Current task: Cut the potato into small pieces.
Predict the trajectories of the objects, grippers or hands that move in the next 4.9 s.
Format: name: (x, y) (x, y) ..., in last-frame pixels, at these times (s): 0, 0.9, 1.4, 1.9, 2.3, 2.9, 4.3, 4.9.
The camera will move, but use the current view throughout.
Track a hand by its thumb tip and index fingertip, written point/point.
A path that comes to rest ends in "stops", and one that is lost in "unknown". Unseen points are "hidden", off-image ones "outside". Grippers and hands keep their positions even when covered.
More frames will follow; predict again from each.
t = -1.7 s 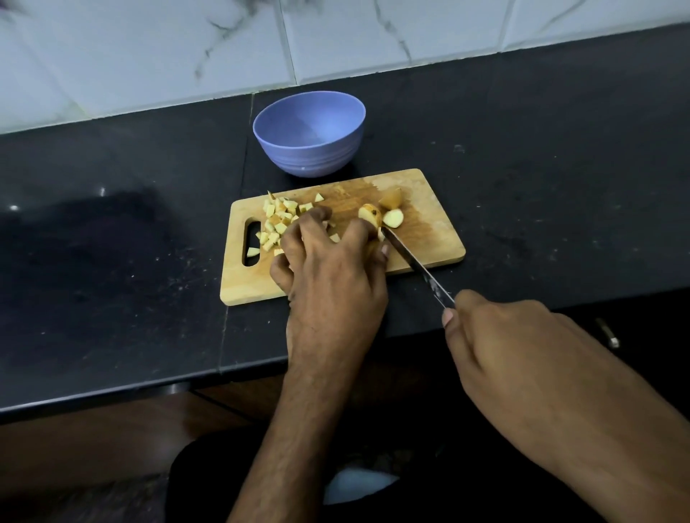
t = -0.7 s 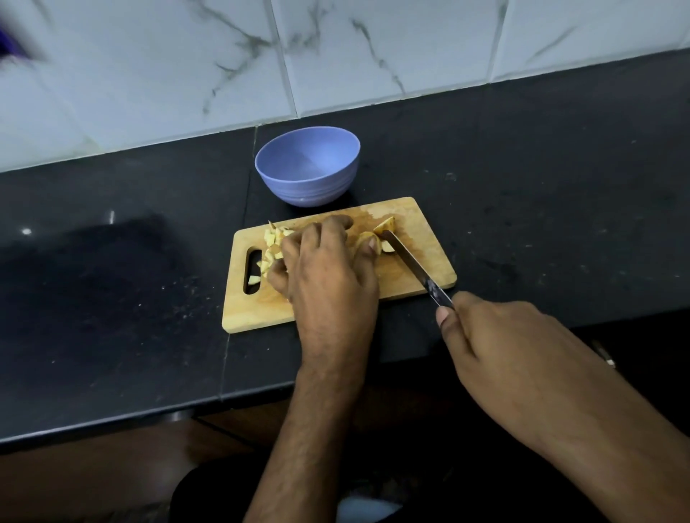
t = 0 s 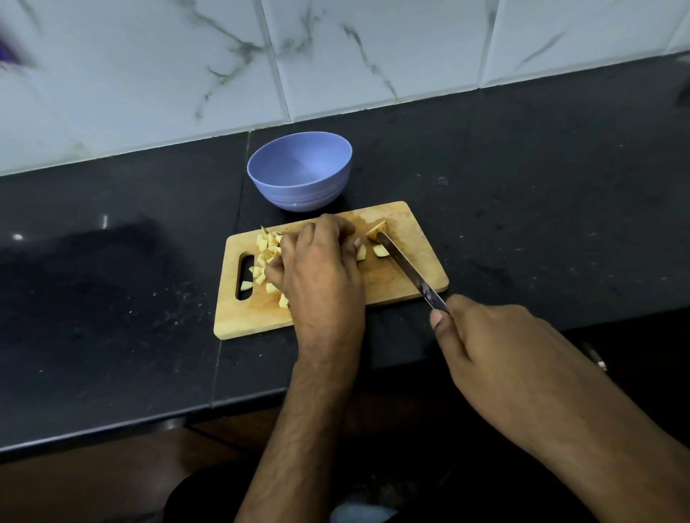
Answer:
steel kitchen knife: (423, 287) (406, 315) (410, 284) (410, 297) (399, 302) (398, 297) (396, 311) (398, 320)
potato chunk: (357, 249) (349, 251) (341, 247) (358, 270) (363, 276) (361, 277) (353, 281) (351, 287)
small rounded potato end: (381, 250) (381, 250) (391, 241) stops
left hand: (350, 233)/(350, 228) (335, 226)/(318, 219) (326, 224)/(312, 220) (358, 264)/(354, 252) (366, 277)/(360, 253) (364, 275)/(362, 255) (357, 281)/(353, 267) (359, 294)/(343, 264)
right hand: (428, 297)/(439, 324) (411, 322)/(431, 356) (414, 292)/(428, 319) (413, 309)/(419, 333) (401, 312)/(418, 341) (408, 309)/(429, 339) (407, 323)/(431, 356) (405, 336)/(433, 372)

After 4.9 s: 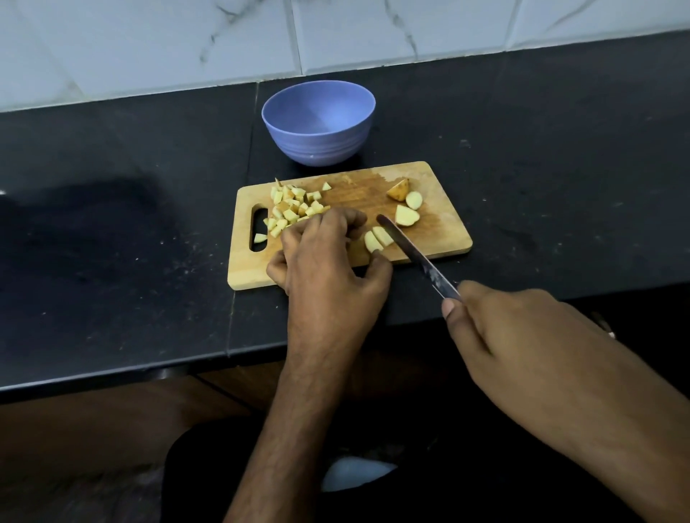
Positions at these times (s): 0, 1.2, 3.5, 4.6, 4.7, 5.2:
steel kitchen knife: (430, 272) (413, 280) (431, 265) (427, 212) (427, 212) (434, 209)
potato chunk: (374, 242) (357, 243) (369, 229) hidden hidden hidden
left hand: (382, 249)/(367, 217) (361, 246)/(345, 205) (347, 229)/(359, 198) (365, 208)/(368, 195) (346, 201)/(346, 189) (403, 218)/(401, 205)
right hand: (438, 287)/(465, 325) (422, 287)/(449, 316) (436, 273)/(461, 303) (435, 226)/(445, 249) (436, 228)/(440, 248) (440, 228)/(454, 255)

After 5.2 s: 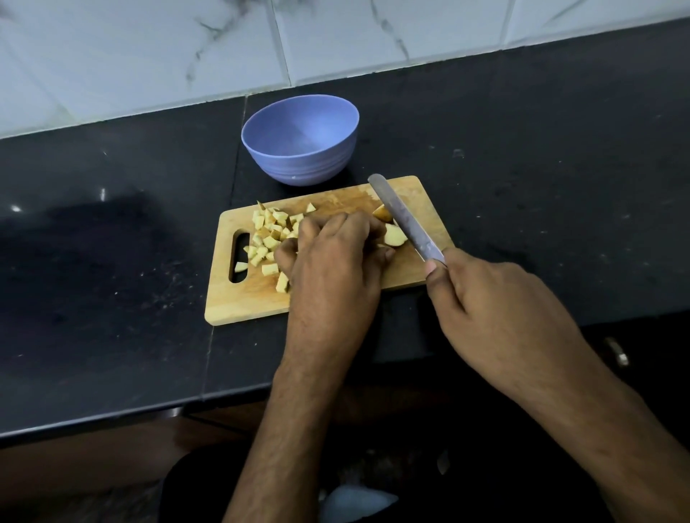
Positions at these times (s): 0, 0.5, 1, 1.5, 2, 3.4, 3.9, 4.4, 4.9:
steel kitchen knife: (418, 236) (411, 241) (391, 279) (397, 252) (407, 235) (406, 271) (424, 298) (395, 274) (427, 294)
flat pale potato slice: (395, 235) (395, 235) (395, 235) (395, 235) (395, 235) (360, 244) (354, 249) (352, 250) (345, 251)
left hand: (388, 243)/(385, 229) (360, 243)/(361, 234) (336, 242)/(340, 227) (348, 231)/(340, 217) (318, 231)/(328, 209) (376, 239)/(362, 221) (368, 245)/(347, 231) (354, 245)/(347, 225) (351, 245)/(341, 233)
right hand: (424, 257)/(441, 285) (420, 259)/(430, 281) (399, 288)/(412, 310) (404, 272)/(422, 313) (415, 256)/(418, 288) (416, 276)/(418, 304) (434, 305)/(459, 342) (403, 281)/(416, 301) (431, 302)/(454, 327)

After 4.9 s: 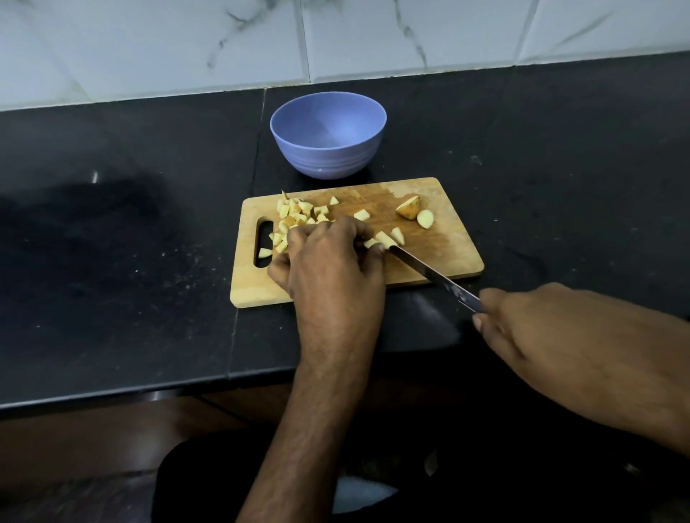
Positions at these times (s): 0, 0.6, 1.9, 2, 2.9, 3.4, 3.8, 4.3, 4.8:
steel kitchen knife: (454, 288) (441, 272) (439, 267) (441, 251) (440, 244) (436, 261) (437, 281) (454, 262) (442, 246)
flat pale potato slice: (374, 243) (376, 246) (383, 241) (389, 236) hidden hidden hidden hidden hidden
left hand: (377, 238)/(368, 226) (375, 244)/(368, 228) (381, 249)/(378, 229) (385, 245)/(384, 223) (367, 235)/(365, 204) (393, 238)/(378, 228) (382, 237)/(377, 230) (392, 228)/(381, 221) (394, 222)/(387, 217)
right hand: (458, 295)/(478, 320) (450, 284)/(464, 312) (444, 283)/(464, 320) (446, 269)/(462, 303) (446, 256)/(453, 281) (443, 273)/(451, 298) (444, 299)/(459, 313) (457, 276)/(479, 312) (446, 260)/(453, 285)

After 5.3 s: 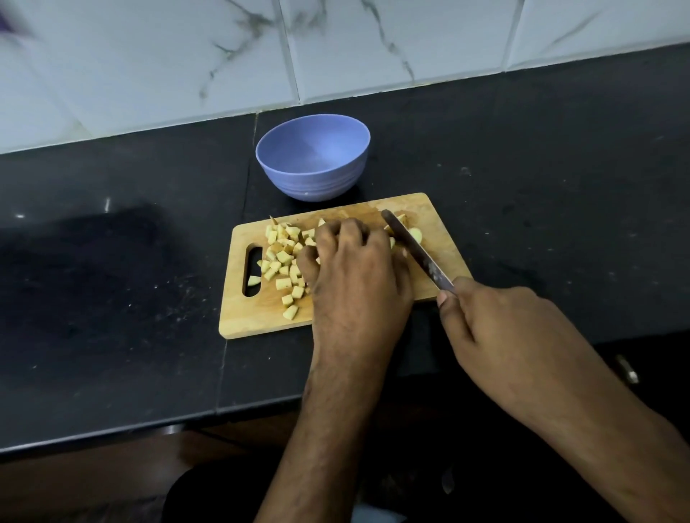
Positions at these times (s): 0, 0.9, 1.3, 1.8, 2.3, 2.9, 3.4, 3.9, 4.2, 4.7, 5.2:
steel kitchen knife: (431, 267) (450, 253) (459, 252) (453, 260) (446, 277) (444, 277) (439, 293) (444, 315) (458, 330) (429, 299) (415, 290)
potato wedge with brown skin: (399, 222) (400, 220) (401, 234) (401, 251) (395, 263) (394, 264) (387, 265) (388, 264) hidden hidden hidden
small rounded potato end: (415, 235) (415, 235) (395, 223) stops
left hand: (400, 245)/(385, 236) (411, 250)/(408, 233) (417, 240)/(412, 241) (399, 247)/(397, 248) (397, 265)/(392, 259) (397, 255)/(395, 246) (388, 258)/(388, 253) (381, 256)/(386, 253) (375, 254)/(382, 247) (373, 259)/(377, 250) (366, 267)/(376, 252)
right hand: (435, 282)/(437, 300) (452, 278)/(454, 312) (456, 275)/(457, 311) (458, 281)/(463, 320) (453, 292)/(452, 321) (451, 291)/(450, 321) (450, 304)/(452, 334) (445, 326)/(478, 364) (455, 339)/(489, 382) (433, 308)/(447, 341) (430, 318)/(445, 343)

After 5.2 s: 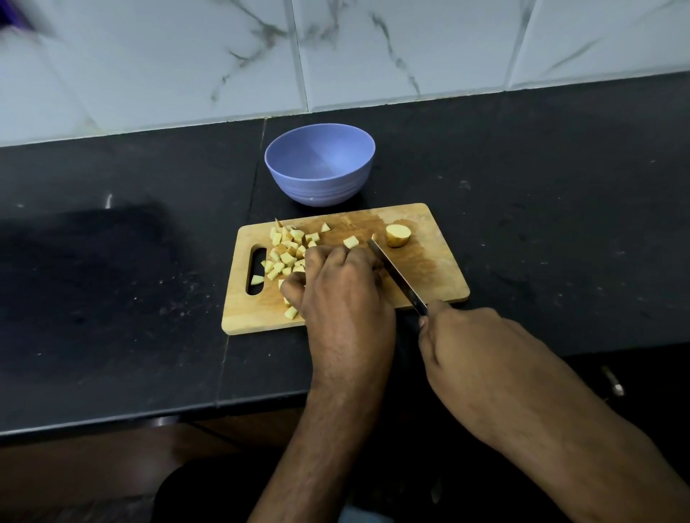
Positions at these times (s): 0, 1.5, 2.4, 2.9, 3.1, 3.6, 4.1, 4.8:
steel kitchen knife: (412, 295) (448, 323) (443, 305) (437, 305) (435, 301) (437, 283) (442, 255) (453, 251)
left hand: (366, 271)/(376, 258) (411, 290)/(420, 275) (386, 261)/(381, 250) (382, 263)/(379, 262) (381, 260)/(378, 261) (356, 251)/(356, 247) (363, 253)/(362, 246) (419, 253)/(412, 254)
right hand: (425, 323)/(439, 347) (445, 324)/(482, 361) (444, 315)/(477, 353) (442, 318)/(460, 349) (438, 311)/(457, 346) (442, 294)/(453, 323) (450, 273)/(448, 296) (461, 269)/(458, 300)

